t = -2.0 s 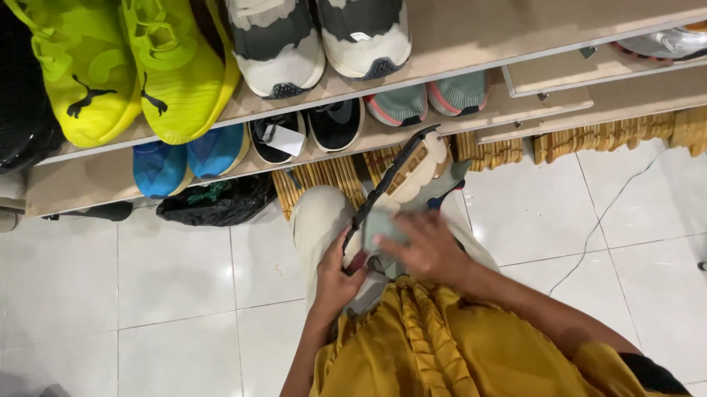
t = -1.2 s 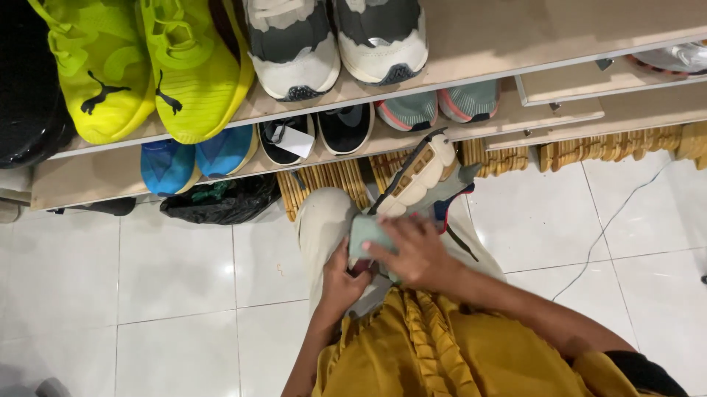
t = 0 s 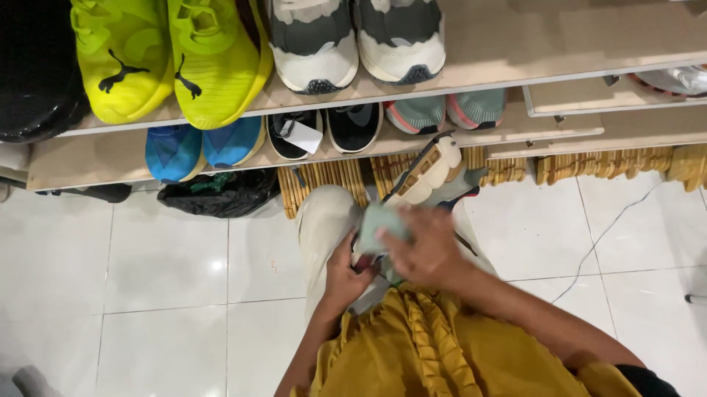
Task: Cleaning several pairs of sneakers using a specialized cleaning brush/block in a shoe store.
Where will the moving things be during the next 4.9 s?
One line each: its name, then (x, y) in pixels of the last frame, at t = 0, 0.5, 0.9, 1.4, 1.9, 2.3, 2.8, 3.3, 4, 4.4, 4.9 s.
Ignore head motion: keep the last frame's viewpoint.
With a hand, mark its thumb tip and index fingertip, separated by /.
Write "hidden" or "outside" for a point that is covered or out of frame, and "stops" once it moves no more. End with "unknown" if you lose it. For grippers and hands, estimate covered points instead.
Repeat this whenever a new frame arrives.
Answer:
grey-green cleaning block: (382, 228) (386, 239) (474, 154) (461, 209) (411, 278) (396, 274) (447, 154) (464, 150) (431, 187) (458, 167) (534, 246)
grey and maroon New Balance sneaker: (414, 198) (419, 200) (416, 212) (416, 198) (398, 223) (391, 230) (387, 238) (381, 235) (377, 234) (391, 247) (468, 204)
left hand: (374, 266)/(358, 226) (373, 268)/(361, 224) (376, 271)/(355, 231) (419, 239)/(411, 180) (356, 217)/(403, 201) (347, 223)/(410, 220) (347, 225)/(412, 227) (335, 229)/(399, 228) (339, 230)/(399, 230) (353, 229)/(410, 238) (449, 222)/(428, 170)
right hand: (408, 236)/(399, 218) (406, 244)/(390, 230) (483, 168)/(482, 149) (469, 197)/(464, 179) (430, 271)/(416, 265) (417, 247)/(405, 242) (441, 187)/(431, 168) (457, 181)/(446, 158) (437, 199)/(422, 188) (447, 204)/(443, 177) (528, 262)/(545, 202)

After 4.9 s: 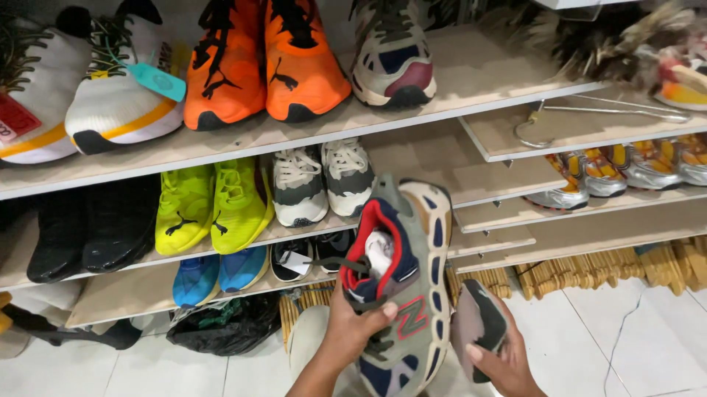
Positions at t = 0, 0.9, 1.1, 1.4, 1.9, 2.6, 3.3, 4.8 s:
grey-green cleaning block: (478, 329) (623, 132) (636, 135) (594, 153) (575, 74) (541, 55) (472, 269) (390, 274)
grey and maroon New Balance sneaker: (398, 289) (514, 87) (496, 81) (495, 86) (485, 39) (485, 39) hidden hidden
grey and maroon New Balance sneaker: (392, 55) (392, 55) (392, 55) (392, 55) (392, 55) (407, 55) (387, 301) (367, 310)
left hand: (391, 307)/(376, 269) (514, 89)/(449, 62) (483, 76)/(429, 54) (455, 98)/(431, 78) (396, 94)/(413, 106) (401, 104)/(419, 121) (325, 355)/(345, 351) (326, 344)/(346, 357)
right hand: (473, 342)/(481, 290) (597, 151)/(568, 129) (573, 151)/(579, 132) (520, 183)/(605, 138) (521, 106)/(578, 66) (495, 83)/(559, 46) (456, 283)/(463, 265) (391, 296)/(379, 279)

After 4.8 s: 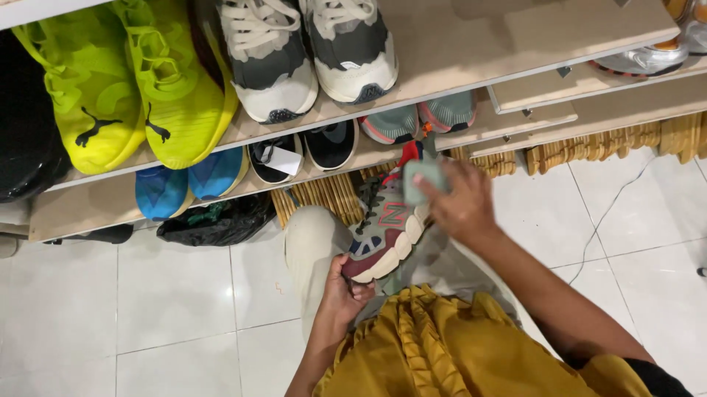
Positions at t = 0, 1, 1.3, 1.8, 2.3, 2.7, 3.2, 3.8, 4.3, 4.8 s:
grey-green cleaning block: (424, 181) (510, 150) (446, 206) (475, 172) (476, 177) (483, 158) (487, 167) (461, 177) (392, 260) (424, 158)
grey and maroon New Balance sneaker: (392, 221) (416, 209) (426, 218) (435, 222) (428, 226) (432, 220) (431, 218) (414, 212) (361, 247) (366, 267)
left hand: (344, 254)/(366, 266) (378, 264)/(358, 224) (391, 273)/(379, 228) (393, 272)/(382, 232) (387, 272)/(378, 231) (385, 273)/(376, 231) (382, 273)/(370, 231) (408, 262)/(389, 208) (355, 246)/(388, 240) (345, 255)/(374, 245)
right hand: (424, 207)/(410, 188) (499, 180)/(501, 152) (454, 226)/(438, 208) (468, 206)/(457, 184) (471, 207)/(460, 183) (477, 192)/(467, 162) (494, 172)/(486, 158) (472, 176)/(457, 169) (401, 259)/(383, 254) (431, 191)/(416, 162)

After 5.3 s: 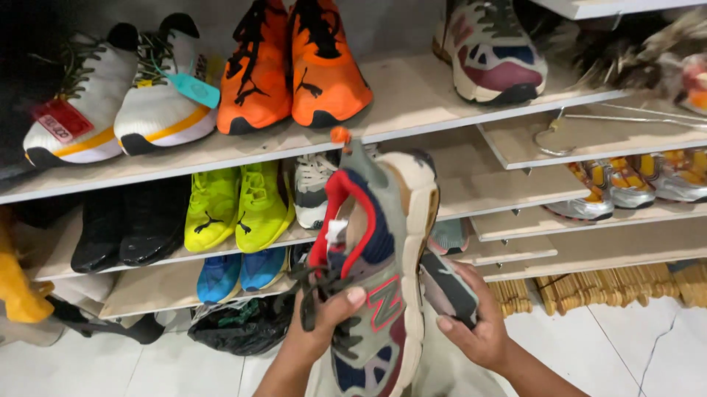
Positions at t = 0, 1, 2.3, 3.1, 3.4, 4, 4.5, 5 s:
grey-green cleaning block: (447, 289) (516, 74) (455, 201) (512, 252) (492, 278) (407, 343) (464, 272) (448, 269)
grey and maroon New Balance sneaker: (376, 276) (402, 68) (413, 78) (413, 78) hidden hidden hidden hidden
orange Puma sneaker: (326, 66) (326, 66) (326, 66) (365, 253) (403, 306) (408, 308) (406, 305) (376, 281)
left hand: (354, 295)/(346, 267) (408, 32)/(373, 52) (327, 120)/(331, 127) (275, 365)/(307, 324) (354, 362)/(369, 342) (345, 365)/(358, 365) (349, 357)/(364, 354) (323, 327)/(341, 311)
right hand: (444, 314)/(454, 264) (493, 117)/(516, 62) (439, 189)/(461, 155) (493, 265)/(498, 234) (483, 306)/(486, 284) (425, 352)/(406, 329) (462, 288)/(451, 265) (451, 290)/(452, 257)

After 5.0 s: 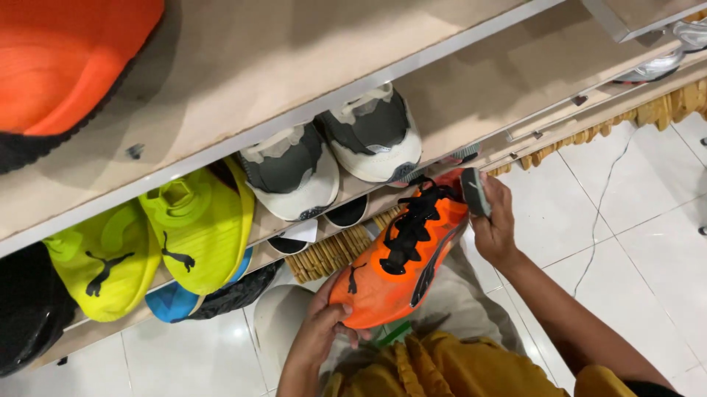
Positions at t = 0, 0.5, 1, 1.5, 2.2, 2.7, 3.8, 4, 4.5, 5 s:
grey-green cleaning block: (476, 192) (493, 209) (457, 251) (420, 289) (484, 209) (472, 237) (413, 265) (422, 264) (460, 246) (543, 226)
orange Puma sneaker: (407, 251) (406, 286) (429, 316) (448, 280) (430, 274) (430, 278) (457, 262) (462, 266) (459, 278) (444, 273)
left hand: (346, 310)/(353, 271) (361, 348)/(333, 292) (375, 350)/(368, 315) (375, 333)/(366, 299) (405, 322)/(368, 277) (409, 330)/(373, 279) (428, 326)/(397, 273) (437, 316)/(402, 266) (437, 316)/(420, 274) (404, 305)/(393, 271)
right hand: (481, 214)/(483, 178) (482, 240)/(488, 204) (459, 276)/(446, 256) (449, 289)/(432, 270) (477, 235)/(489, 206) (480, 253)/(474, 232) (422, 283)/(407, 265) (431, 288)/(411, 269) (481, 257)/(466, 233) (534, 250)/(543, 219)

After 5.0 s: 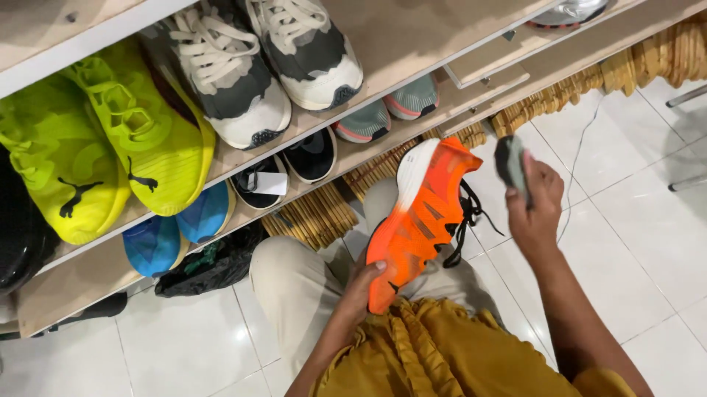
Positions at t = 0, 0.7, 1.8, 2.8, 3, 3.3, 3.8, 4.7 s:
grey-green cleaning block: (513, 169) (447, 155) (444, 273) (441, 228) (453, 126) outside outside outside
orange Puma sneaker: (422, 221) (420, 234) (407, 238) outside outside outside outside outside
left hand: (388, 261)/(379, 234) (382, 266)/(385, 246) (363, 264)/(402, 257) (231, 73)/(371, 18) (225, 21)/outside outside (140, 7)/outside (70, 62)/(116, 21)
right hand: (508, 194)/(511, 160) (457, 179)/(438, 157) (444, 276)/(442, 250) (430, 213)/(465, 146) (421, 125)/(481, 12) (390, 20)/outside outside outside

